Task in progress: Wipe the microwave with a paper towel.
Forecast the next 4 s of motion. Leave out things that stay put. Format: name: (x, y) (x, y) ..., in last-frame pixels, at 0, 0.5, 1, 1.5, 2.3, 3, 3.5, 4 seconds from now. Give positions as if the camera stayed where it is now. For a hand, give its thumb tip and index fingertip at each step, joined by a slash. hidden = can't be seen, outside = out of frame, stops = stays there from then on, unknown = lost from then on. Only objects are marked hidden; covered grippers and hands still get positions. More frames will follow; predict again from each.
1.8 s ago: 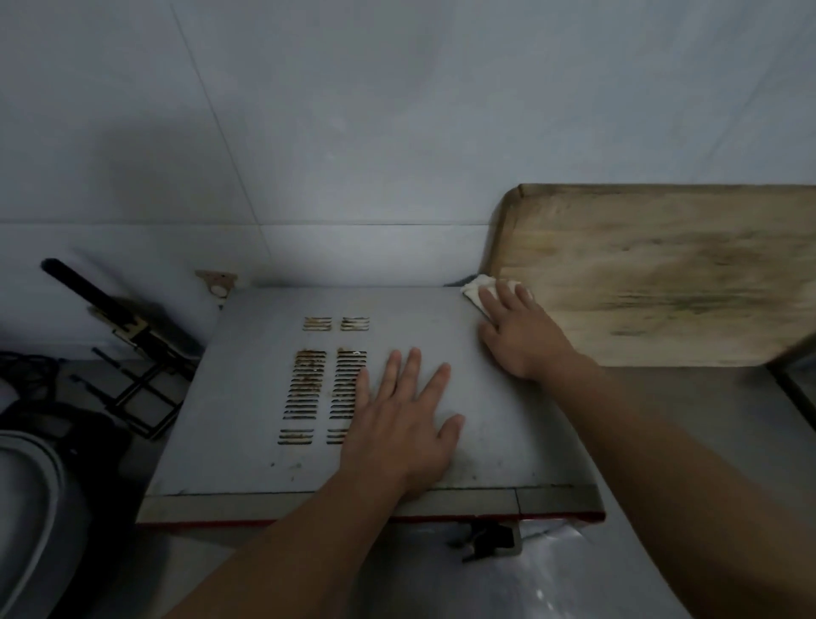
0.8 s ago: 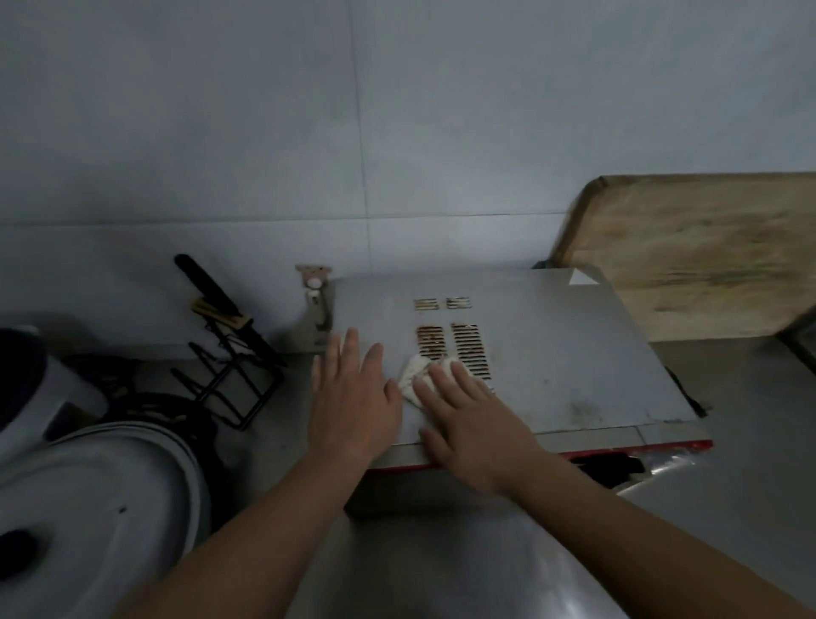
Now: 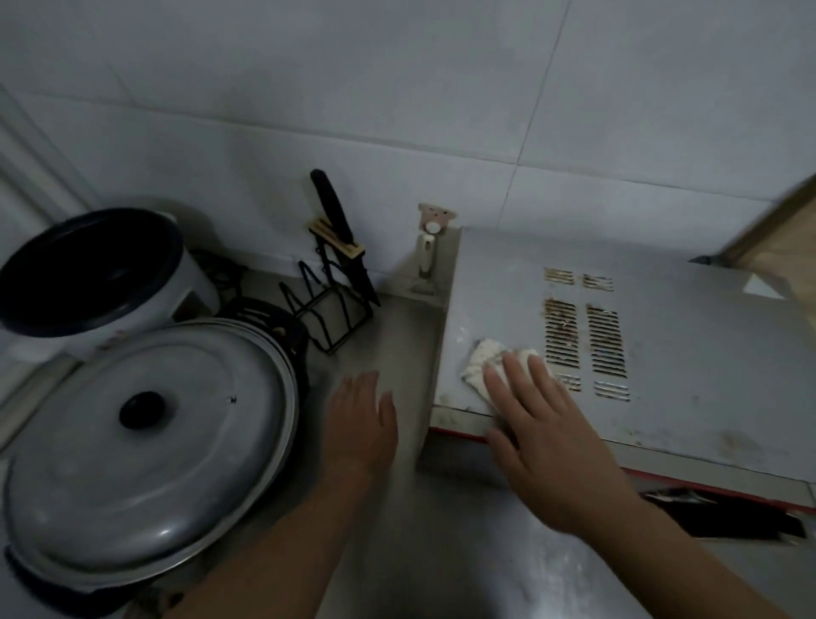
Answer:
crumpled white paper towel: (492, 365) (447, 345) (443, 263) (423, 368) (426, 389) (449, 256) (419, 384) hidden
left hand: (384, 393)/(377, 380) (376, 492)/(357, 466) (377, 494)/(358, 457) (376, 498)/(358, 459) (375, 492)/(357, 454) (374, 495)/(357, 457) (368, 484)/(359, 449) (357, 474)/(348, 437)
right hand: (493, 423)/(494, 358) (448, 393)/(449, 336) (438, 284)/(447, 263) (419, 428)/(426, 359) (406, 460)/(413, 391) (428, 285)/(443, 261) (390, 363)/(436, 374) (405, 311)/(440, 291)

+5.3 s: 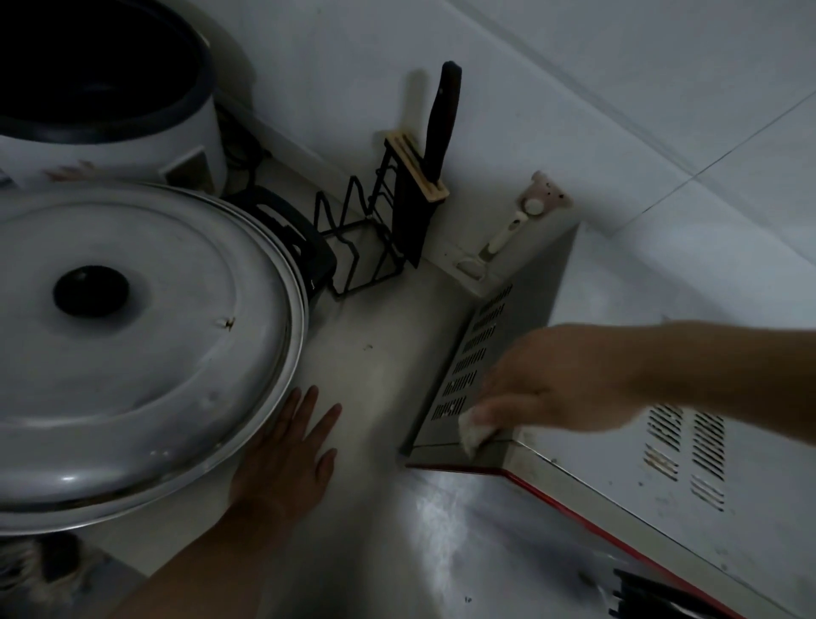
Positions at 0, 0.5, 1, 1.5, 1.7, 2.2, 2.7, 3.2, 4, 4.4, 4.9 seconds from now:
crumpled white paper towel: (474, 431) (501, 292) (503, 291) (505, 290) (462, 424) (566, 263) (596, 468) (579, 395) (808, 555) (785, 557) outside
right hand: (464, 411)/(471, 421) (476, 313)/(516, 300) unknown

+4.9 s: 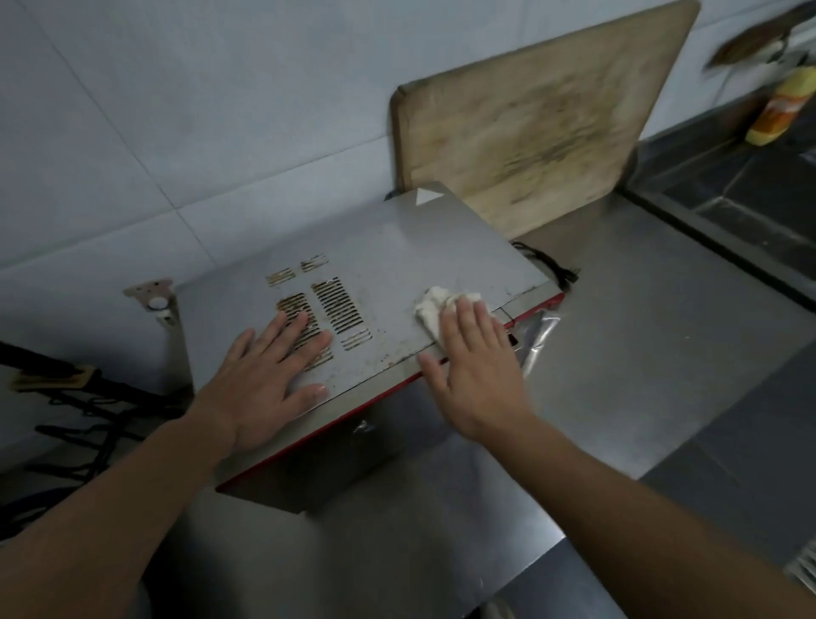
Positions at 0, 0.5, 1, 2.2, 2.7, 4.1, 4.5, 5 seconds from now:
crumpled white paper towel: (440, 310) (347, 396) (484, 375) (480, 370) (480, 351) (450, 401) (404, 402) (445, 413)
left hand: (324, 381)/(329, 330) (312, 415)/(340, 350) (307, 405)/(339, 354) (312, 400)/(342, 349) stops
right hand: (424, 350)/(453, 302) (284, 437)/(362, 401) (465, 347)/(483, 364) (458, 355)/(477, 353) (447, 347)/(480, 343) (468, 383)/(464, 381) (357, 418)/(406, 398) (465, 402)/(456, 398)

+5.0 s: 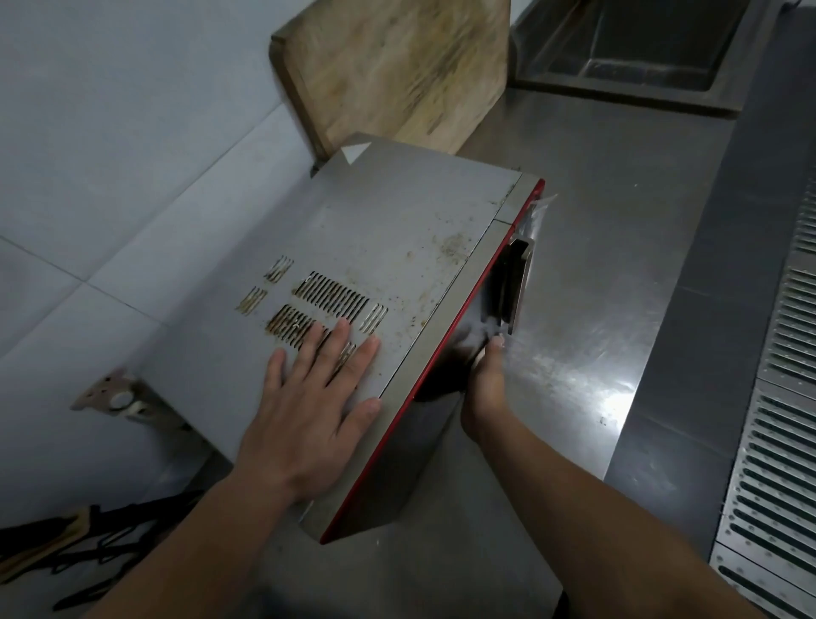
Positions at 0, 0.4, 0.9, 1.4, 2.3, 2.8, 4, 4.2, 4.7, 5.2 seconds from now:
crumpled white paper towel: (482, 351) (425, 413) (490, 314) (472, 321) (485, 325) (434, 411) (468, 380) (417, 474) (489, 349) (435, 431)
right hand: (502, 328)/(481, 333) (383, 464)/(432, 406) (467, 320)/(490, 304) (427, 350)/(475, 320) (456, 340)/(484, 321) (396, 445)/(437, 404) (446, 398)/(463, 374) (392, 505)/(421, 467) (460, 361)/(471, 350) (414, 459)/(443, 416)

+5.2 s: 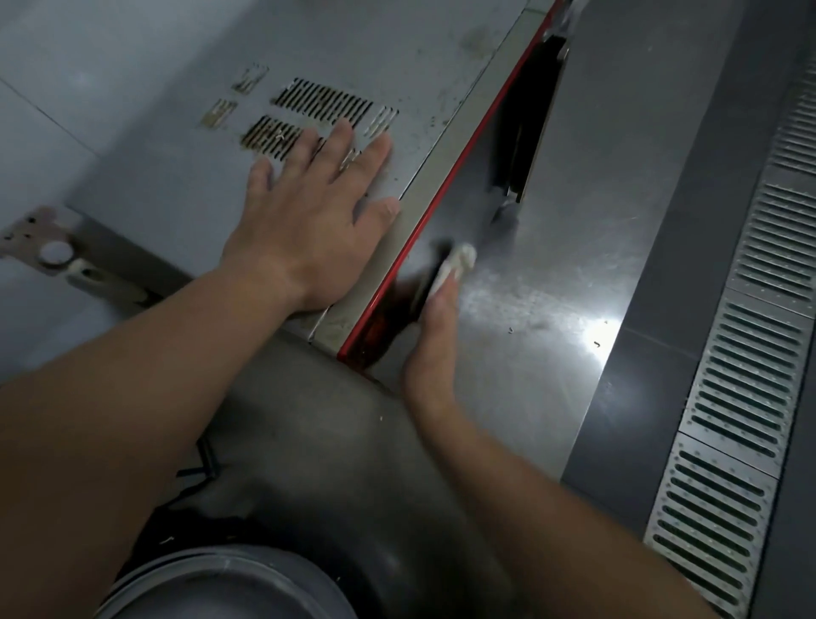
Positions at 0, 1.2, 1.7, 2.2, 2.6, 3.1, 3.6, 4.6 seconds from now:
crumpled white paper towel: (454, 267) (429, 322) (391, 325) (474, 226) (499, 187) (542, 50) (548, 42) outside
left hand: (389, 197)/(379, 131) (382, 191)/(380, 129) (381, 191)/(377, 129) (381, 183)/(380, 122) (375, 179)/(380, 122) (387, 177)/(379, 113) (445, 61)/(423, 27) outside
right hand: (436, 286)/(458, 262) (408, 333)/(427, 320) (324, 409)/(389, 341) (462, 226)/(457, 233) (496, 169)/(478, 186) (525, 29)/(522, 70) (516, 8)/(501, 38) outside

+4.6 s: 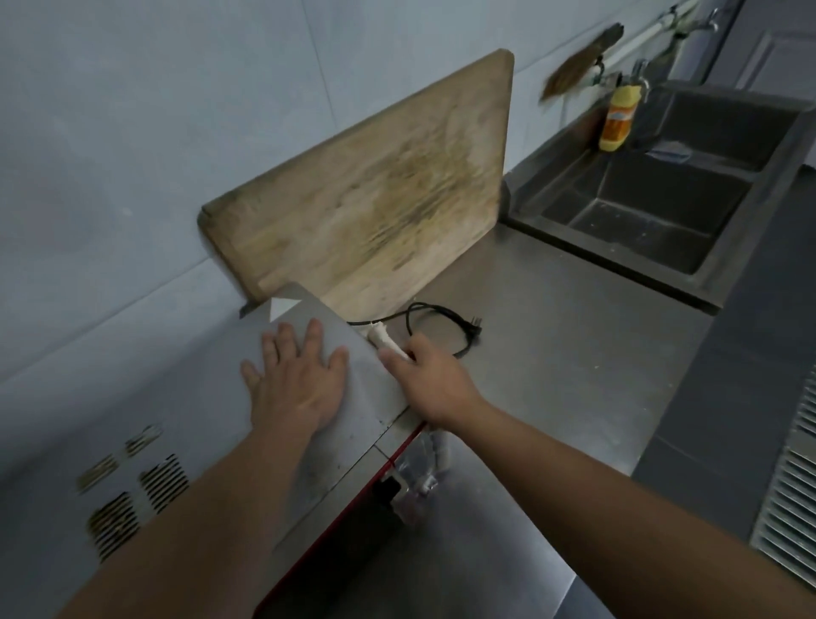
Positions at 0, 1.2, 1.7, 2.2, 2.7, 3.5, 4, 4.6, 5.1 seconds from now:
crumpled white paper towel: (385, 340) (412, 355) (417, 377) (403, 356) (395, 351) (366, 327) (351, 320) (360, 331) (367, 339)
left hand: (337, 344)/(311, 316) (391, 352)/(359, 320) (386, 350)/(349, 322) (371, 356)/(346, 322) (372, 350)/(345, 319) stops
right hand: (384, 345)/(403, 365) (428, 375)/(431, 387) (430, 398)/(422, 399) (430, 366)/(402, 357) (419, 347)/(390, 351) (389, 333)/(367, 335) (367, 328)/(345, 327) unknown

